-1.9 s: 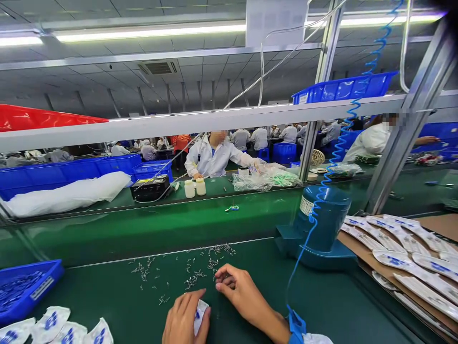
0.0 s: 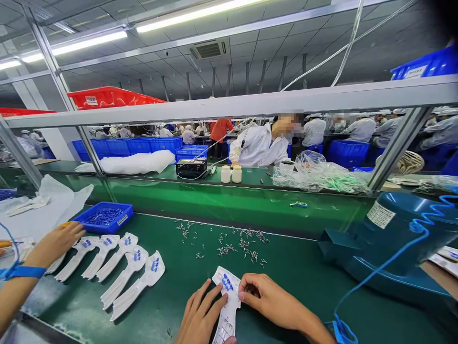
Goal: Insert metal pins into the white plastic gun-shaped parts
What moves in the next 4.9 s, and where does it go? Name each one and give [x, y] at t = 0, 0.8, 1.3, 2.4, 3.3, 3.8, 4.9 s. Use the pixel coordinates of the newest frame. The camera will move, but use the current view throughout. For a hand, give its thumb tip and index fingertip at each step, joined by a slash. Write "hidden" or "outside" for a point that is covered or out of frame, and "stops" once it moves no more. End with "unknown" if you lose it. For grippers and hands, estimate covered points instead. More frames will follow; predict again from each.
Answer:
white plastic gun-shaped part: [228, 302] [230, 316] [230, 319] [230, 315] [235, 304] [233, 305] [232, 310]
left hand: [232, 340]/[228, 297] outside/[236, 303] outside/[236, 302] outside/[231, 299] [226, 328]/[231, 324] [221, 325]/[223, 308] outside/[232, 308]
right hand: [238, 295]/[241, 301] [238, 323]/[243, 334] [237, 321]/[238, 322] [263, 283]/[266, 288] [236, 331]/[233, 330] [237, 327]/[234, 327] [238, 323]/[238, 330]

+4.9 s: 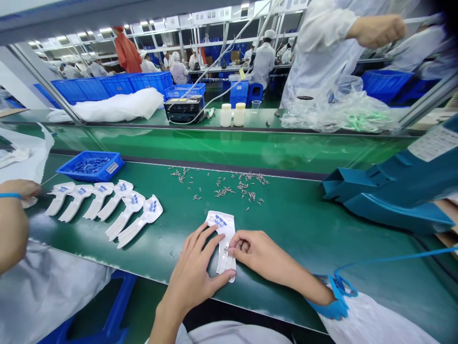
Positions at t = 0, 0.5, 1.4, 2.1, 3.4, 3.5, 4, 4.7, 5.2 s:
white plastic gun-shaped part: [225, 241] [225, 241] [223, 234] [290, 181] stops
white plastic gun-shaped part: [143, 220] [143, 220] [143, 220] [151, 218] [245, 245] [246, 245] [247, 246] [248, 253] [248, 248]
left hand: [229, 271]/[225, 238] [231, 272]/[226, 239] [227, 263]/[224, 232] [150, 230]/[147, 219] [244, 268]/[252, 250] [248, 267]/[253, 247] [250, 264]/[251, 243] [238, 251]/[242, 248] [258, 271]/[246, 234]
right hand: [230, 250]/[230, 254] [231, 250]/[232, 255] [227, 248]/[227, 238] [301, 189]/[292, 186] [271, 205]/[265, 204] [268, 206]/[263, 204] [271, 205]/[264, 207] [246, 250]/[245, 249] [252, 252]/[256, 257]

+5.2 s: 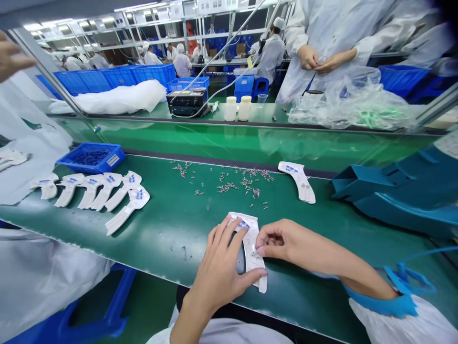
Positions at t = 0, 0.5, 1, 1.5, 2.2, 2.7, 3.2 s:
white plastic gun-shaped part: [251, 246] [246, 247] [241, 247] [246, 244] stops
right hand: [256, 250]/[259, 255] [260, 251]/[260, 257] [258, 251]/[256, 242] [270, 208]/[264, 207] [260, 242]/[261, 249] [261, 256]/[263, 264] [262, 252]/[263, 262]

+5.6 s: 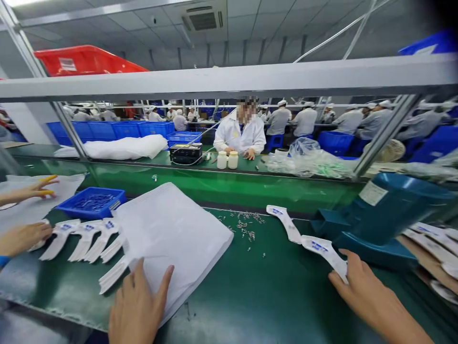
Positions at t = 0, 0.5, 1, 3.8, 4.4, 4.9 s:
white plastic gun-shaped part: [286, 221] [283, 206] [281, 205] outside [443, 210] [444, 224]
white plastic gun-shaped part: [328, 254] [299, 213] [295, 213] outside outside outside
white foam sheet: [172, 244] [175, 237] [179, 232] outside outside outside
right hand: [333, 265]/[339, 250] [291, 222]/[299, 214] [284, 225]/[289, 223] outside [446, 228]/[453, 224] outside

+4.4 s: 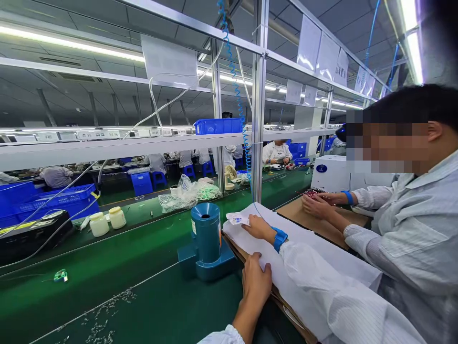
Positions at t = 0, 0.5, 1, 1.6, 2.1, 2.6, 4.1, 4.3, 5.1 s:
white plastic gun-shaped part: [237, 220] [240, 229] [240, 229] [240, 229] hidden hidden hidden hidden hidden
white plastic gun-shaped part: [243, 221] [247, 216] [253, 226] [253, 226] hidden hidden hidden hidden hidden
white foam sheet: [301, 256] [289, 260] [296, 266] [301, 271] hidden hidden hidden hidden hidden
left hand: [266, 267]/[262, 255] [267, 270]/[258, 254] [273, 278]/[265, 258] [279, 298]/[264, 266] unknown

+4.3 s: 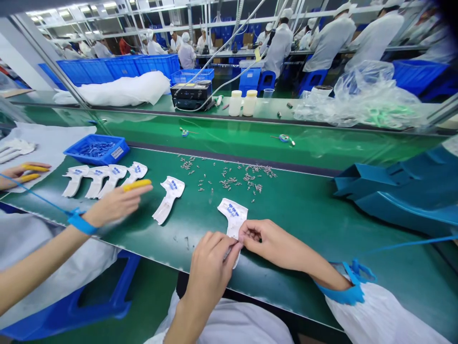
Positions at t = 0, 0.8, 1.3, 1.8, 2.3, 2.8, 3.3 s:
white plastic gun-shaped part: [234, 224] [231, 229] [228, 230] [229, 229] [226, 227] stops
left hand: [237, 245]/[239, 247] [239, 257]/[235, 225] [240, 258]/[234, 227] [239, 258]/[235, 226] [236, 252]/[229, 223] [227, 243]/[231, 236] [224, 240]/[227, 242]
right hand: [241, 239]/[243, 247] [234, 235]/[237, 244] [233, 238]/[237, 247] [233, 236]/[238, 237] [256, 202]/[252, 201] [233, 233]/[236, 239] [228, 233]/[228, 236]

